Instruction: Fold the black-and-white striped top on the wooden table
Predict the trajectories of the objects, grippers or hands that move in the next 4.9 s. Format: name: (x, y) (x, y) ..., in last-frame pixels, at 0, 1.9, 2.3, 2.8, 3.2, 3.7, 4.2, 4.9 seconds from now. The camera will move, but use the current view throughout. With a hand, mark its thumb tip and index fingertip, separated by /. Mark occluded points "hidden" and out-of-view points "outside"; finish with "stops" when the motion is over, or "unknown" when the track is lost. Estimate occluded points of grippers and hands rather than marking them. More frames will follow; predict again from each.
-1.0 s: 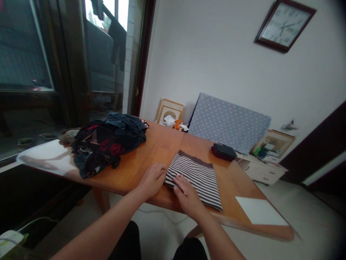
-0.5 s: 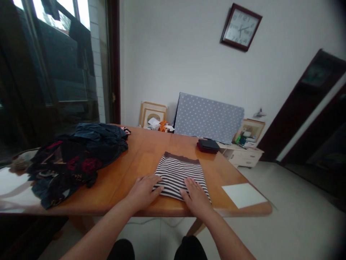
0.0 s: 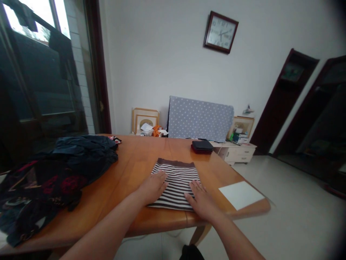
left hand: (167, 185)/(169, 178) (161, 159)/(161, 159) (164, 158)/(164, 158) (171, 163)/(169, 160) (165, 178)/(164, 168) (166, 182)/(167, 170) (167, 188)/(169, 173) (160, 169)/(162, 166)
right hand: (187, 194)/(190, 183) (194, 163)/(195, 166) (191, 162)/(190, 163) (187, 166)/(188, 163) (187, 167)/(187, 163) (179, 173)/(184, 166) (181, 178)/(186, 171) (181, 180)/(186, 172)

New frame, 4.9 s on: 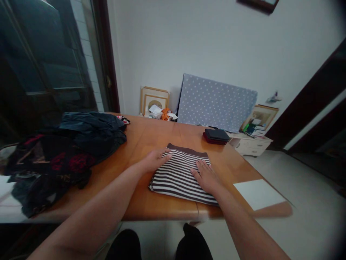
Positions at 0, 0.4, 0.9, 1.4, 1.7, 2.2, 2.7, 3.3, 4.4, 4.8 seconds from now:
left hand: (172, 157)/(173, 153) (177, 170)/(180, 165) (172, 200)/(178, 185) (174, 201)/(180, 186) (185, 203)/(188, 190) (204, 207)/(203, 194) (175, 189)/(181, 182) (161, 188)/(169, 175) (150, 191)/(164, 182) (165, 190)/(175, 180)
right hand: (193, 170)/(197, 162) (202, 167)/(203, 161) (227, 203)/(221, 187) (223, 203)/(216, 193) (224, 203)/(217, 192) (225, 201)/(218, 190) (227, 195)/(221, 186) (228, 193)/(221, 185) (224, 198)/(217, 191) (224, 198)/(218, 192)

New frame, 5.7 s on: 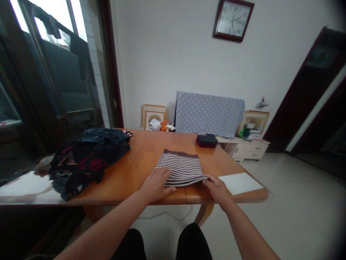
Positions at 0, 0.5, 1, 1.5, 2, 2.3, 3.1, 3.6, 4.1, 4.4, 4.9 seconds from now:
black-and-white striped top: (180, 168) (180, 165) (181, 171) (180, 177) (179, 173) (178, 172) (166, 175) (170, 169) (168, 170) (165, 176) (160, 186)
left hand: (174, 189)/(173, 173) (165, 178)/(171, 173) (154, 182)/(161, 176) (149, 187)/(157, 182) (156, 175)/(159, 174) (152, 169)/(155, 168) (138, 161)/(139, 160) (161, 151)/(159, 152) (152, 153)/(153, 152) (137, 162)/(138, 160) (124, 177)/(130, 172)
right hand: (205, 181)/(201, 176) (206, 174)/(202, 170) (209, 185)/(205, 180) (213, 193)/(208, 192) (208, 180)/(205, 180) (205, 184)/(202, 183) (181, 189)/(178, 190) (192, 170)/(191, 173) (190, 173)/(189, 174) (172, 197)/(169, 196) (188, 177)/(192, 170)

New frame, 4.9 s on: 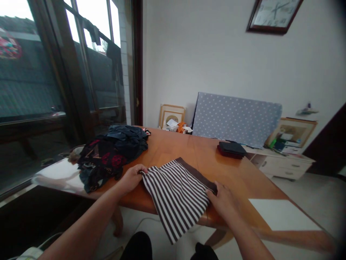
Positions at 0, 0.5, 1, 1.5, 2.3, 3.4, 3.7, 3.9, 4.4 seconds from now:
black-and-white striped top: (177, 195) (189, 183) (188, 180) (188, 180) (188, 180) (191, 179) (188, 181) stops
left hand: (141, 178)/(147, 174) (148, 185)/(156, 178) (154, 184)/(160, 180) unknown
right hand: (210, 190)/(215, 182) (211, 162)/(212, 155) (190, 179)/(193, 172) (188, 189)/(188, 180) (178, 190)/(182, 179) (181, 188)/(182, 179) (184, 171)/(183, 174) (173, 168)/(176, 176) (168, 170)/(172, 176)

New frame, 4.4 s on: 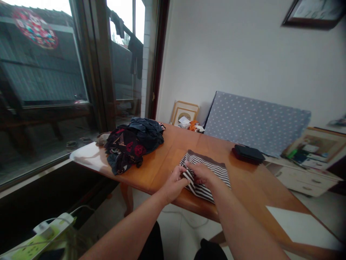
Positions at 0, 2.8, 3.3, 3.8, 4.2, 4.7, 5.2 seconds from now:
black-and-white striped top: (205, 175) (219, 183) (220, 186) (219, 185) (218, 184) (221, 184) (221, 184)
left hand: (189, 182)/(188, 174) (200, 168)/(196, 160) stops
right hand: (186, 164)/(189, 171) (295, 211)/(286, 211) (302, 200)/(296, 202) unknown

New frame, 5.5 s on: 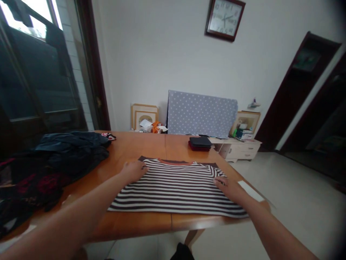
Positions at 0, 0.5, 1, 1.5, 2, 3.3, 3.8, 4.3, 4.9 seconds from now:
black-and-white striped top: (175, 186) (174, 189) (175, 189) (175, 187) (176, 196) (177, 195) (172, 189) stops
left hand: (150, 169)/(147, 168) (147, 163)/(149, 153) (149, 163)/(148, 159) (142, 165)/(142, 161) (127, 195)/(128, 192) (137, 177)/(128, 178) (126, 173)/(119, 174) (134, 188)/(135, 175) (127, 192)/(129, 180)
right hand: (215, 181)/(215, 179) (209, 169)/(206, 162) (207, 167)/(205, 163) (221, 177)/(220, 174) (237, 203)/(229, 193) (232, 188)/(238, 192) (230, 180)/(232, 183) (215, 188)/(220, 181) (216, 192)/(219, 183)

